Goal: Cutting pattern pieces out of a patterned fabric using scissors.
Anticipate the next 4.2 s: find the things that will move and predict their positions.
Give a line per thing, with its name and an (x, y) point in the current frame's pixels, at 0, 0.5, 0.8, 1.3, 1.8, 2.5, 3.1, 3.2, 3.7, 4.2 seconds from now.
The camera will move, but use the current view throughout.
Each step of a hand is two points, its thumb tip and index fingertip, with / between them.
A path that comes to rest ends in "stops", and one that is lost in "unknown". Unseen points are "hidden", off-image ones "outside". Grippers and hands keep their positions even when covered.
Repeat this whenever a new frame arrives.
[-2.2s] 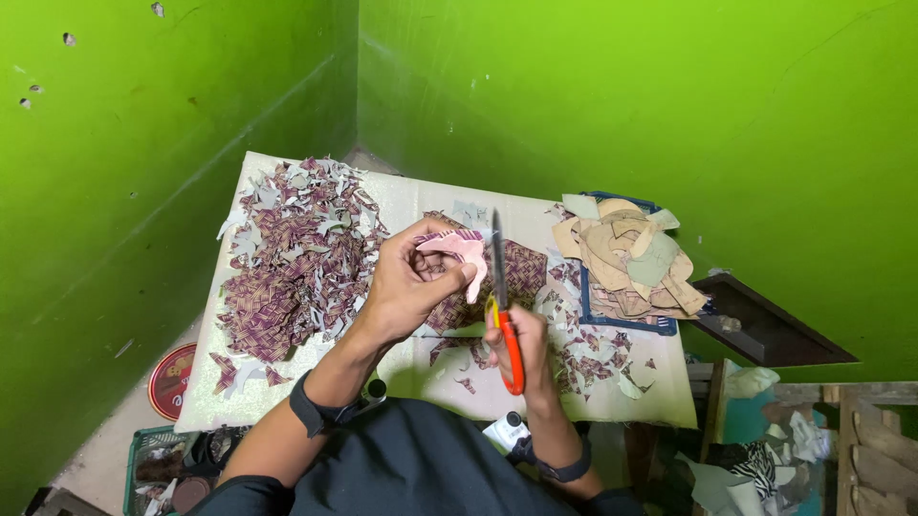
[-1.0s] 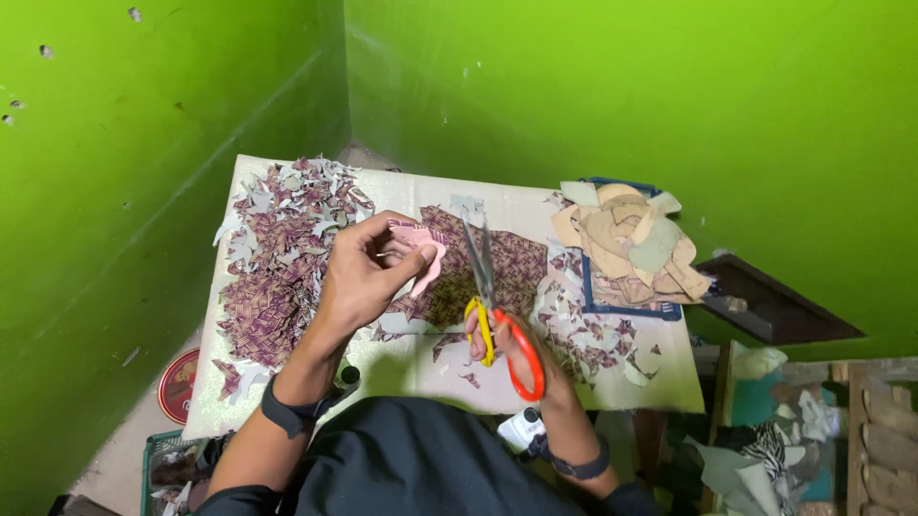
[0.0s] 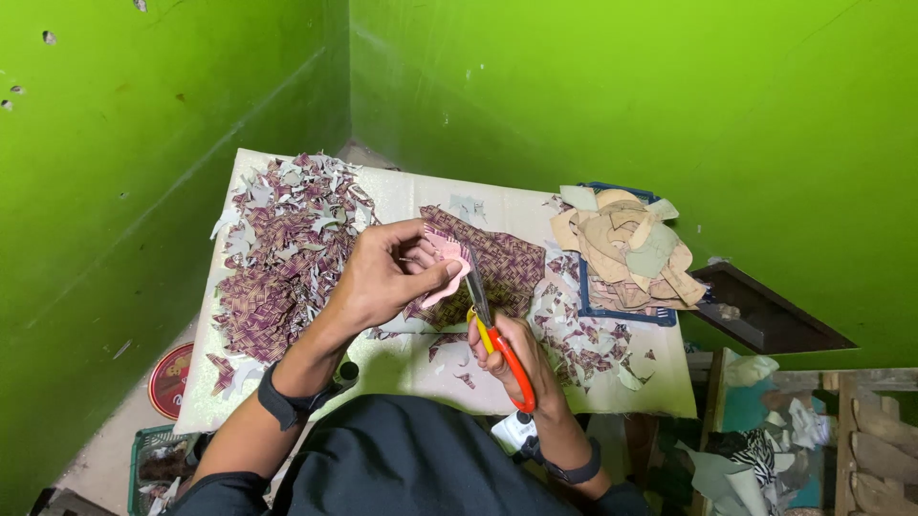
scissors with orange and yellow handles: (486, 322) (487, 321) (493, 325) (497, 326) (495, 321) (492, 320) (522, 298) (517, 302) (512, 296) (484, 328)
pink pattern template: (449, 262) (451, 263) (450, 266) (450, 269) (465, 276) (464, 279) (462, 299) (466, 301) (460, 300) (443, 280)
small patterned fabric cutout: (448, 236) (450, 237) (448, 237) (444, 238) (462, 247) (461, 251) (470, 284) (467, 283) (467, 280) hidden
left hand: (453, 269)/(445, 264) (455, 270)/(448, 262) (454, 272)/(450, 264) (454, 276)/(437, 267) (469, 283)/(463, 272) (467, 290)/(458, 282) (467, 312)/(461, 303) (469, 314)/(459, 310) (460, 290)/(457, 285) (442, 272)/(441, 261)
right hand: (498, 366)/(475, 341) (506, 366)/(476, 347) (512, 370)/(486, 352) (512, 377)/(508, 355) (506, 368)/(485, 340) (511, 373)/(481, 343) (477, 314)/(494, 296) (479, 307)/(498, 296) (477, 302)/(491, 295) (471, 345)/(477, 339)

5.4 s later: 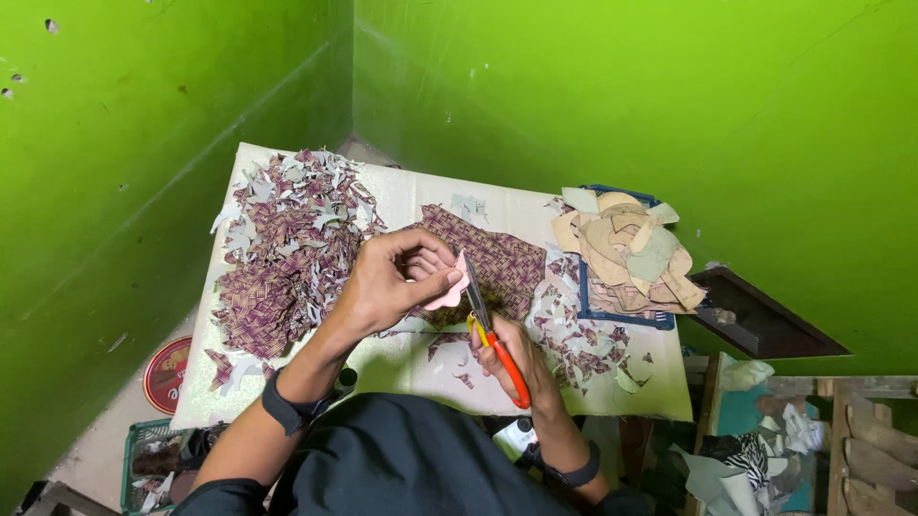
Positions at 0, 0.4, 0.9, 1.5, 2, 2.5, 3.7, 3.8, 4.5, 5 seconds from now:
scissors with orange and yellow handles: (486, 327) (486, 324) (486, 321) (493, 312) (480, 289) (480, 339) (491, 346) stops
pink pattern template: (455, 284) (458, 287) (464, 287) (461, 280) (452, 275) (448, 293) (486, 303) (479, 303) (374, 316) (295, 292)
small patterned fabric cutout: hidden hidden hidden hidden hidden hidden hidden hidden (362, 318) (269, 297)
left hand: (455, 277)/(451, 267) (459, 276)/(458, 265) (461, 277)/(462, 267) (458, 272)/(458, 252) (438, 266)/(432, 255) (432, 296)/(424, 279) (484, 310)/(475, 310) (478, 308)/(468, 307) (350, 326)/(353, 311) (263, 304)/(264, 282)
right hand: (483, 353)/(477, 346) (486, 354)/(479, 336) (485, 355)/(476, 336) (484, 346)/(484, 340) (473, 311)/(491, 305) (488, 353)/(492, 332) (501, 313)/(488, 291) (491, 312)/(477, 298) (387, 311)/(380, 310) (301, 294)/(296, 293)

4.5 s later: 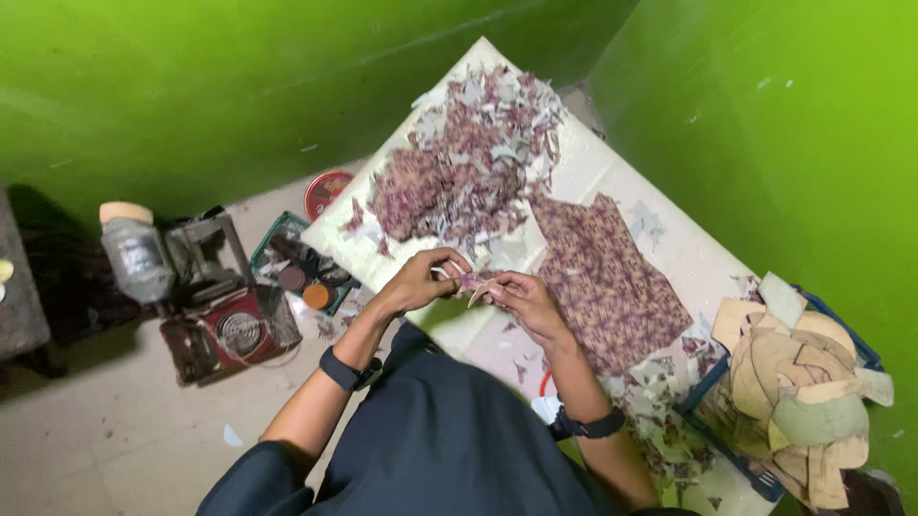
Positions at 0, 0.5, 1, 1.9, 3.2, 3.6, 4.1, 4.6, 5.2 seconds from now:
scissors with orange and yellow handles: (545, 383) (545, 383) (545, 383) (545, 383) (573, 383) (659, 388) (654, 377) (661, 364) (896, 424)
pink pattern template: (480, 288) (430, 223) (436, 203) (476, 269) (584, 354) (619, 392) (617, 382) (619, 363) hidden
purple patterned fabric sheet: (602, 280) (602, 280) (602, 280) (602, 280) (602, 280) (602, 280) (602, 280) (600, 294) (654, 314)
small patterned fabric cutout: (469, 282) (408, 215) hidden hidden hidden hidden hidden hidden hidden
left hand: (454, 285)/(466, 272) (400, 218)/(411, 200) (381, 176)/(397, 156) (480, 265)/(471, 271) (581, 359)/(577, 351) (612, 392)/(607, 386) (558, 355)/(552, 345) (569, 351)/(553, 344) (656, 387)/(646, 324)
right hand: (494, 290)/(489, 284) (433, 228)/(431, 224) (442, 207)/(441, 202) (469, 283)/(478, 282) (584, 416)/(586, 394) (613, 405)/(627, 394) (619, 387)/(635, 380) (630, 369)/(641, 365) (798, 388)/(825, 400)

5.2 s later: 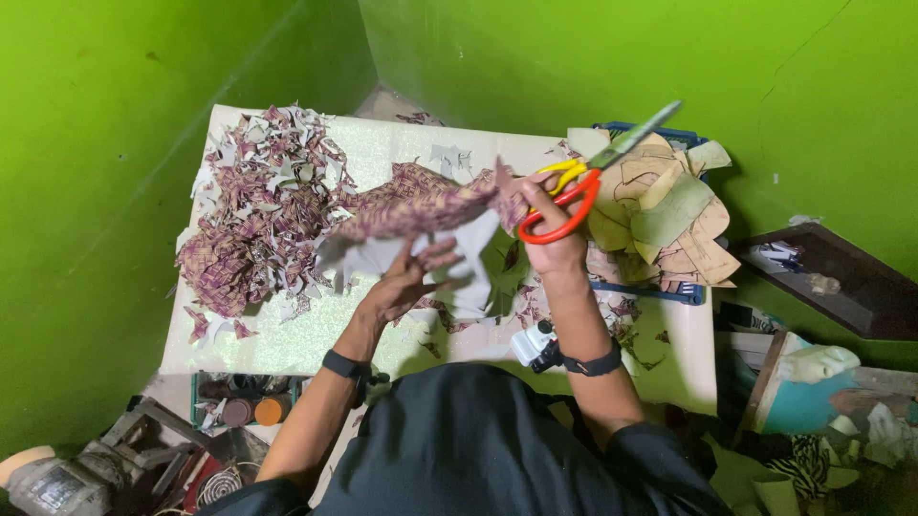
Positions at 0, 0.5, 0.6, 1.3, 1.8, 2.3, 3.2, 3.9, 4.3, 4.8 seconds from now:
scissors with orange and yellow handles: (592, 168) (625, 180) (627, 187) (658, 198) (559, 217) (517, 219) (518, 216) (560, 215) (559, 219) (534, 235)
pink pattern template: hidden hidden hidden (584, 209) (501, 233) (482, 233) (471, 218) (476, 219) (472, 223) (452, 204)
purple patterned fabric sheet: (419, 211) (457, 209) (462, 213) (472, 214) (439, 205) (431, 203) (422, 202) stops
left hand: (416, 268)/(423, 223) (396, 215)/(438, 218) (405, 217)/(429, 218) (425, 214)/(440, 227) (460, 224)/(478, 243) (447, 224)/(470, 242) (450, 217)/(458, 234) (459, 217)/(465, 246) (465, 225)/(469, 242) (452, 208)/(441, 220)
right hand: (527, 192)/(551, 187) (557, 211)/(581, 198) (556, 218)/(582, 206) (600, 216)/(621, 214) (523, 235)/(541, 233) (492, 235)/(509, 234) (495, 231)/(500, 234) (491, 221)/(522, 218) (492, 222)/(524, 220) (497, 245)/(506, 243)

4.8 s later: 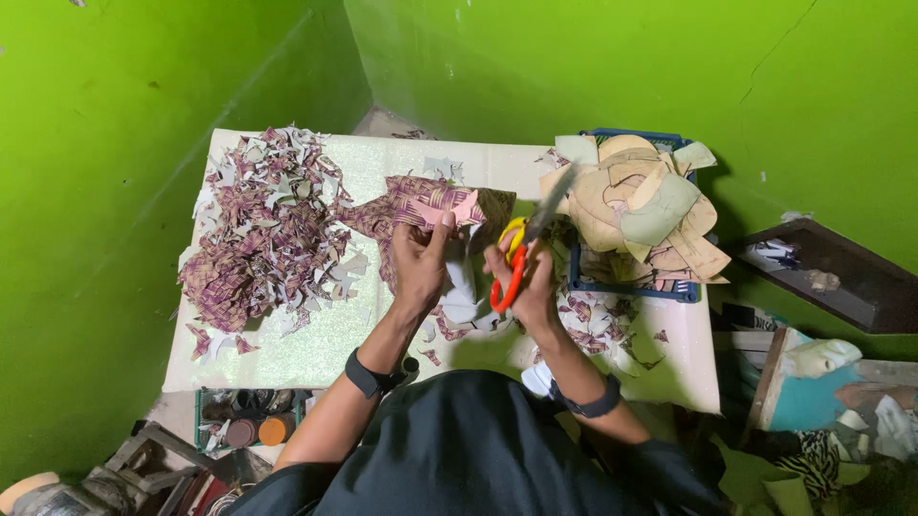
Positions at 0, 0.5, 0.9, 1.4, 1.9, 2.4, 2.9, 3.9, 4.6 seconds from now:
scissors with orange and yellow handles: (528, 238) (505, 289) (484, 232) (506, 218) (550, 200) (551, 196) (559, 173) (569, 204) (565, 208)
pink pattern template: (448, 214) (423, 193) (422, 199) (409, 200) (442, 215) (442, 218) (451, 227) (459, 225) (450, 223)
left hand: (448, 217)/(438, 229) (417, 198)/(419, 209) (426, 203)/(426, 211) (410, 204)/(415, 220) (433, 221)/(435, 233) (400, 214)/(435, 210) (438, 244)/(438, 222) (421, 232)/(444, 233) (452, 233)/(457, 251)
right hand: (493, 250)/(502, 248) (496, 301)/(489, 308) (478, 251)/(462, 256) (474, 222)/(459, 209) (472, 212)/(504, 197) (464, 217)/(484, 197) (470, 203)/(502, 169) (483, 218)/(517, 197) (479, 215)/(518, 201)

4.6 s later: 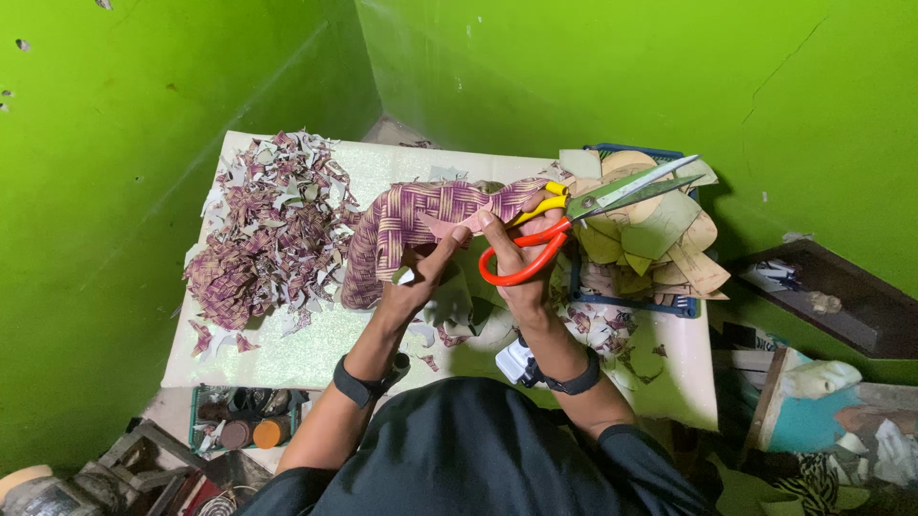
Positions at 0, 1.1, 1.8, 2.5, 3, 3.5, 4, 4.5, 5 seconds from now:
scissors with orange and yellow handles: (568, 214) (472, 282) (470, 262) (470, 267) stops
pink pattern template: (456, 225) (420, 198) (432, 214) (433, 213) (436, 215) (436, 220) (435, 221) (426, 225) (432, 231)
purple patterned fabric sheet: (423, 218) (388, 199) (400, 208) (401, 209) (404, 208) (403, 210) (402, 209) (399, 209) (407, 211)
left hand: (457, 235)/(462, 253) (422, 207)/(419, 255) (435, 218)/(441, 259) (436, 215)/(441, 255) (436, 219)/(445, 250) (436, 221)/(443, 257) (434, 229)/(429, 273) (428, 230)/(434, 257) (435, 238)/(427, 276)
right hand: (485, 218)/(523, 206) (472, 299)/(469, 313) (465, 273)/(472, 295) (471, 286)/(466, 308) (474, 286)/(464, 305) (477, 287)/(469, 300) (479, 294)/(473, 303) (478, 298)/(467, 314) (488, 288)/(464, 299)

